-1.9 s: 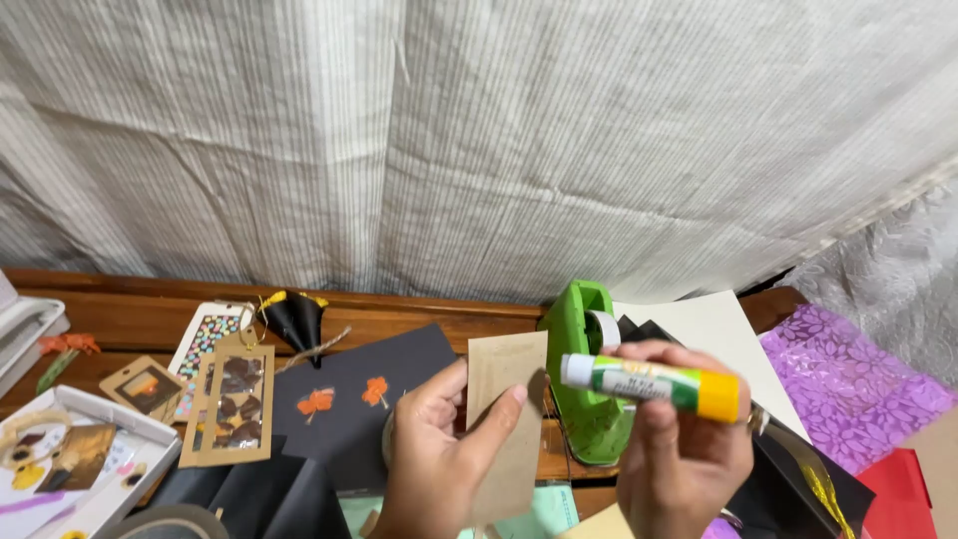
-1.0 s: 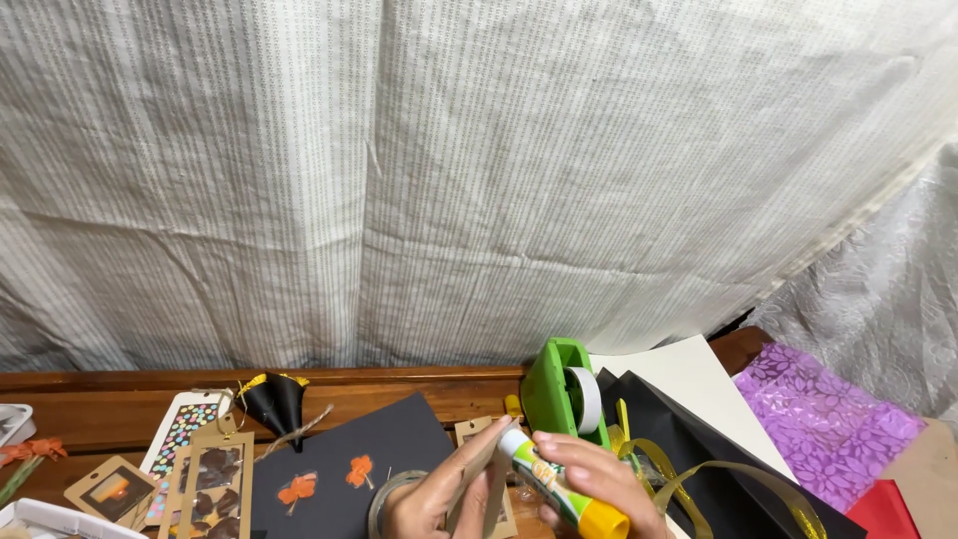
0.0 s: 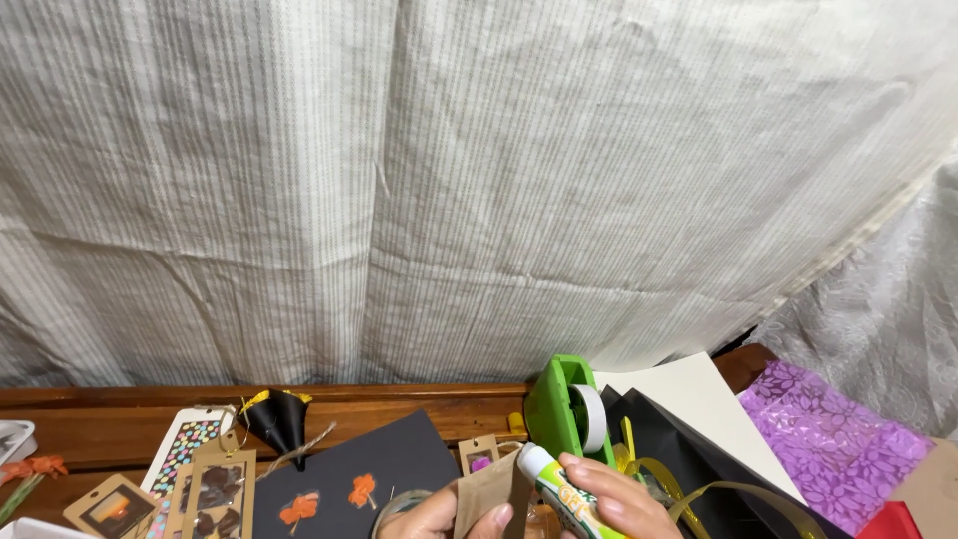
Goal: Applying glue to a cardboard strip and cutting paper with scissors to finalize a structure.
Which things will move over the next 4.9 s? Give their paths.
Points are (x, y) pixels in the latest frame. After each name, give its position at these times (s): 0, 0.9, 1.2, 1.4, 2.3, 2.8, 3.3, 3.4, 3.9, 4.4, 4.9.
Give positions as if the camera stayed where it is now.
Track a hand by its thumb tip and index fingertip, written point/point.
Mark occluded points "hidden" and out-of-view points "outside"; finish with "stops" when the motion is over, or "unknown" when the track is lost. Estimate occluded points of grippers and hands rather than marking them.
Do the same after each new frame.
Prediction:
yellow and green glue stick: (570, 496) (541, 514) (578, 507) (555, 517) (488, 535) (570, 516) (494, 529) (503, 521) (558, 510) (552, 517) (529, 534)
brown cardboard strip: (493, 505) (477, 504) (501, 519) (483, 509) (425, 485) (400, 479) (420, 462) (429, 452) (446, 431) (458, 441) (451, 443)
left hand: (506, 500)/(504, 467) (491, 494)/(486, 466) (509, 521)/(521, 493) (499, 501)/(496, 471) (440, 472)/(435, 460) (399, 431)/(422, 403) (427, 462)/(431, 394) (441, 463)/(433, 394) (454, 456)/(466, 418) (463, 468)/(474, 438) (448, 465)/(452, 456)
right hand: outside/(600, 491) outside/(577, 518) outside/(616, 510) outside/(591, 520) outside/(496, 519) (564, 533)/(548, 495) outside/(469, 514) outside/(483, 507) (564, 517)/(548, 483) outside/(555, 489) outside/(534, 517)

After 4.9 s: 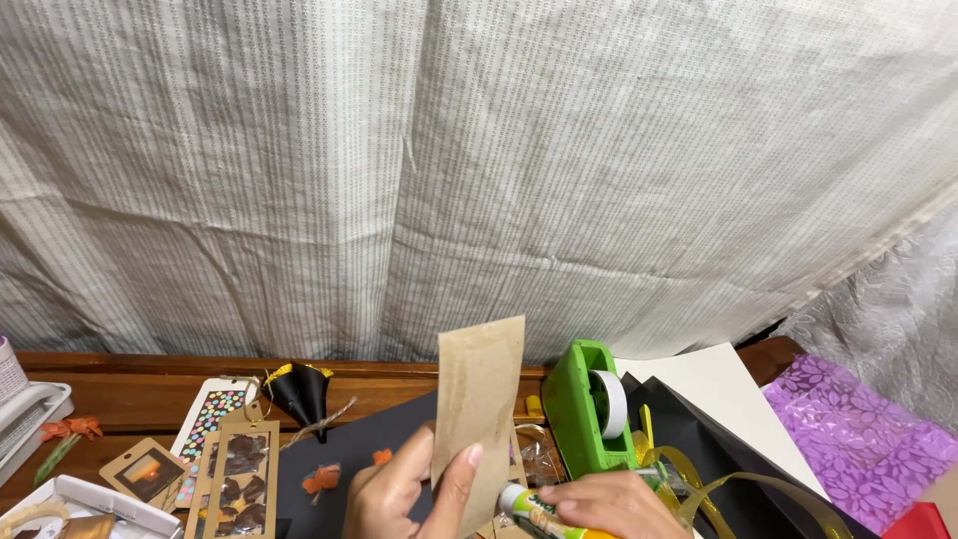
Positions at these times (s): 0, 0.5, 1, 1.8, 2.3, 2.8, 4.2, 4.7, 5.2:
yellow and green glue stick: (551, 518) (532, 528) (555, 521) (553, 530) (738, 463) (652, 425) outside outside (690, 468)
brown cardboard strip: (476, 425) (476, 429) (499, 451) (514, 457) (528, 462) (522, 459) (513, 455) (504, 448) (552, 480)
left hand: (472, 447)/(476, 438) (477, 452)/(482, 425) (495, 471)/(501, 449) (506, 484)/(521, 457) (522, 502)/(538, 463) (519, 498)/(533, 452) (502, 477)/(518, 442) (500, 475)/(514, 434) (539, 534)/(558, 510)
right hand: outside/(556, 502) outside/(556, 528) outside/(572, 523) outside/(573, 530) (747, 486)/(740, 440) (680, 419)/(651, 402) (705, 528)/(585, 518) outside/(586, 526) (698, 489)/(721, 452)

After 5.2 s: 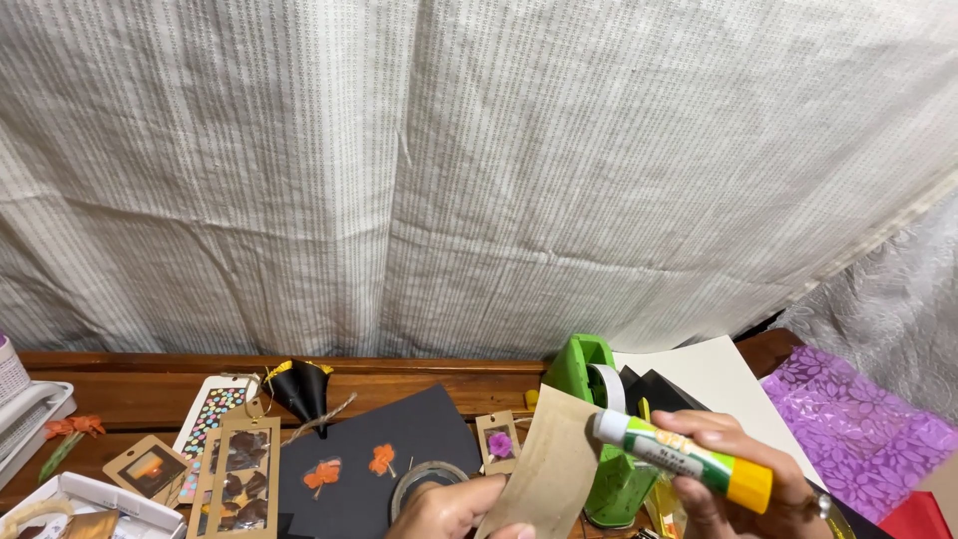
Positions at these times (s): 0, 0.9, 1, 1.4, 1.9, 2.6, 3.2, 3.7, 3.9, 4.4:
yellow and green glue stick: (683, 458) (609, 374) (591, 385) (629, 395) (674, 423) (559, 430) (547, 412) (549, 407) (551, 428) (552, 410)
brown cardboard strip: (546, 472) (291, 343) (351, 340) (468, 403) hidden hidden hidden hidden hidden hidden
left hand: (533, 524)/(553, 501) (324, 380)/(315, 366) (393, 386)/(402, 370) (459, 438)/(470, 406) outside/(454, 518) (579, 459)/(588, 422) (564, 435)/(571, 419) (573, 434)/(578, 411) (564, 446)/(578, 432) (577, 426)/(553, 405)
right hand: (690, 478)/(713, 442) (626, 391)/(600, 361) (611, 394)/(575, 373) (651, 407)/(617, 376) (693, 432)/(649, 392) (591, 429)/(535, 431) (609, 449)/(516, 464) (572, 451)/(542, 435) (577, 456)/(539, 473) (553, 431)/(577, 434)

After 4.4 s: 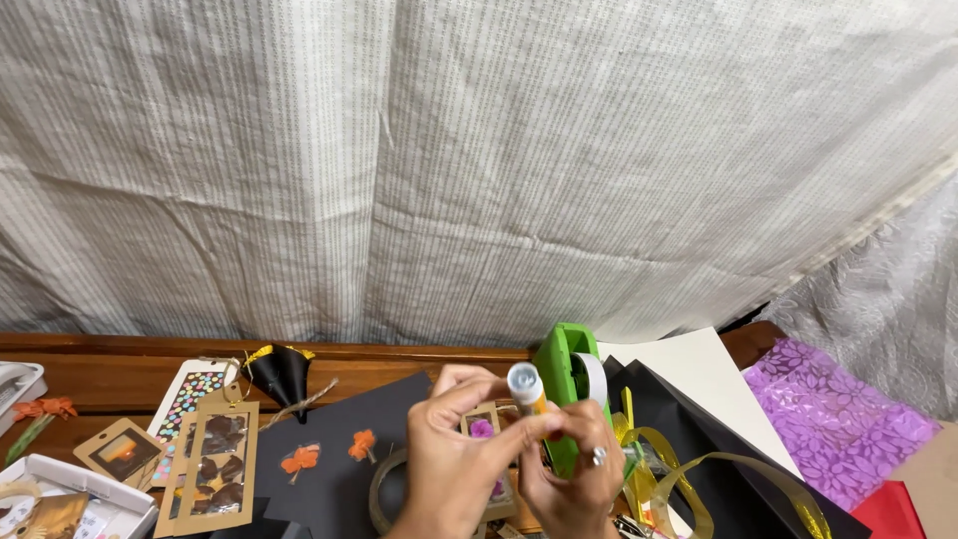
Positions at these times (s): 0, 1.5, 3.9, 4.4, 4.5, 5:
yellow and green glue stick: (530, 398) (464, 361) stops
brown cardboard strip: hidden outside hidden outside outside (594, 536)
left hand: (553, 413)/(530, 393) (430, 397)/(438, 370) (425, 531)/(413, 462) outside unknown
right hand: (531, 419)/(554, 422) outside unknown

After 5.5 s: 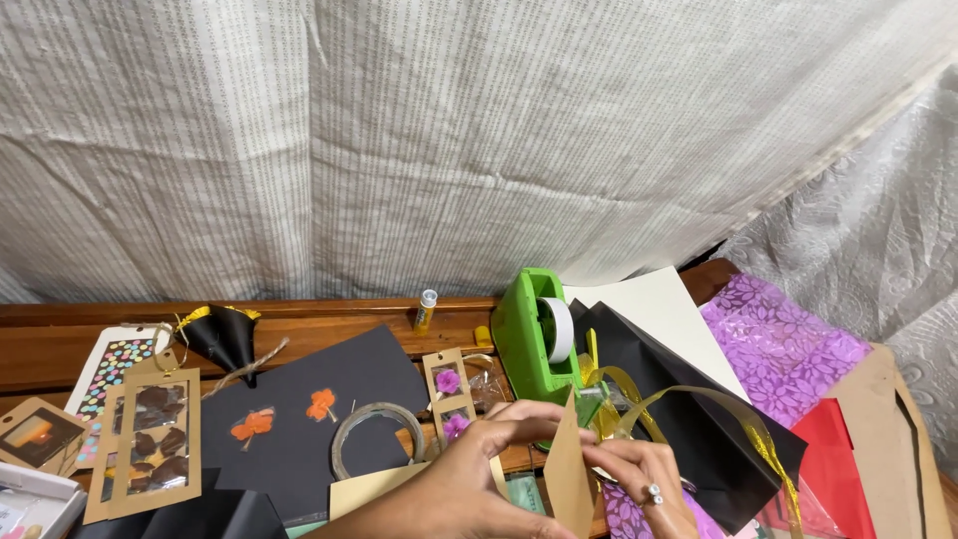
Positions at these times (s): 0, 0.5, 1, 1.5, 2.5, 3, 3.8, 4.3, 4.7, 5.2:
brown cardboard strip: (567, 472) (640, 444) (682, 455) (709, 345) (890, 412) outside (549, 368) (559, 353) (481, 367) (472, 356)
cream paper sheet with a cut-out corner: (382, 490) (465, 505) (483, 487) (579, 240) (566, 212) (646, 252) (529, 237) (537, 253) (531, 249) (539, 278)
left hand: (571, 535)/(587, 427) (450, 511)/(461, 437) (481, 429)/(491, 426) (466, 263)/(484, 224) (410, 397)/(444, 380) (511, 454)/(540, 414) (444, 301)/(510, 298) (421, 294)/(497, 273) (373, 291)/(480, 293) (376, 305)/(489, 280)
right hand: outside/(584, 448) (632, 524)/(632, 462) (668, 475)/(652, 468) (629, 432)/(673, 364) (849, 410)/(824, 373) outside/(902, 284) (525, 485)/(501, 378) (500, 471)/(529, 369) (449, 432)/(536, 357) (449, 420)/(530, 352)

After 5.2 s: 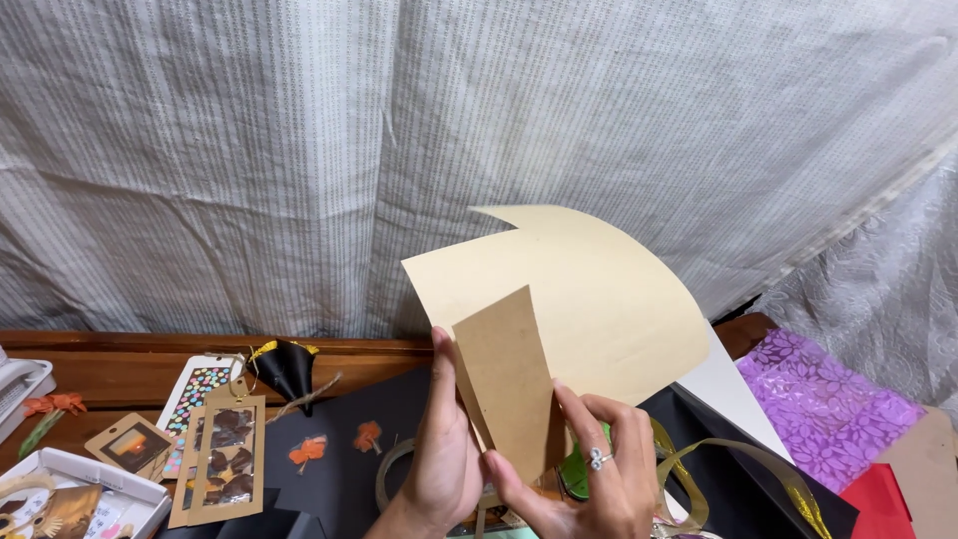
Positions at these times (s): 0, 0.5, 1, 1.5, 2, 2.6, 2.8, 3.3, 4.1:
brown cardboard strip: (510, 386) (499, 387) (497, 385) (473, 379) (483, 385) (496, 387) stops
cream paper sheet with a cut-out corner: (569, 322) (551, 303) (549, 314) (540, 303) (556, 336) (562, 320) (567, 316) (567, 333) (576, 324)
left hand: (432, 339)/(525, 323) (431, 341)/(514, 311) (496, 357)/(504, 322) (464, 337)/(462, 319) (471, 333)/(496, 307) (490, 344)/(503, 325) (492, 344)/(504, 327) (491, 345)/(501, 332) (493, 345)/(499, 335)
right hand: (489, 442)/(560, 385) (480, 447)/(554, 387) (479, 448)/(551, 386) (592, 470)/(604, 373) (542, 500)/(511, 469) (505, 479)/(500, 473) (504, 478)/(499, 479) stops

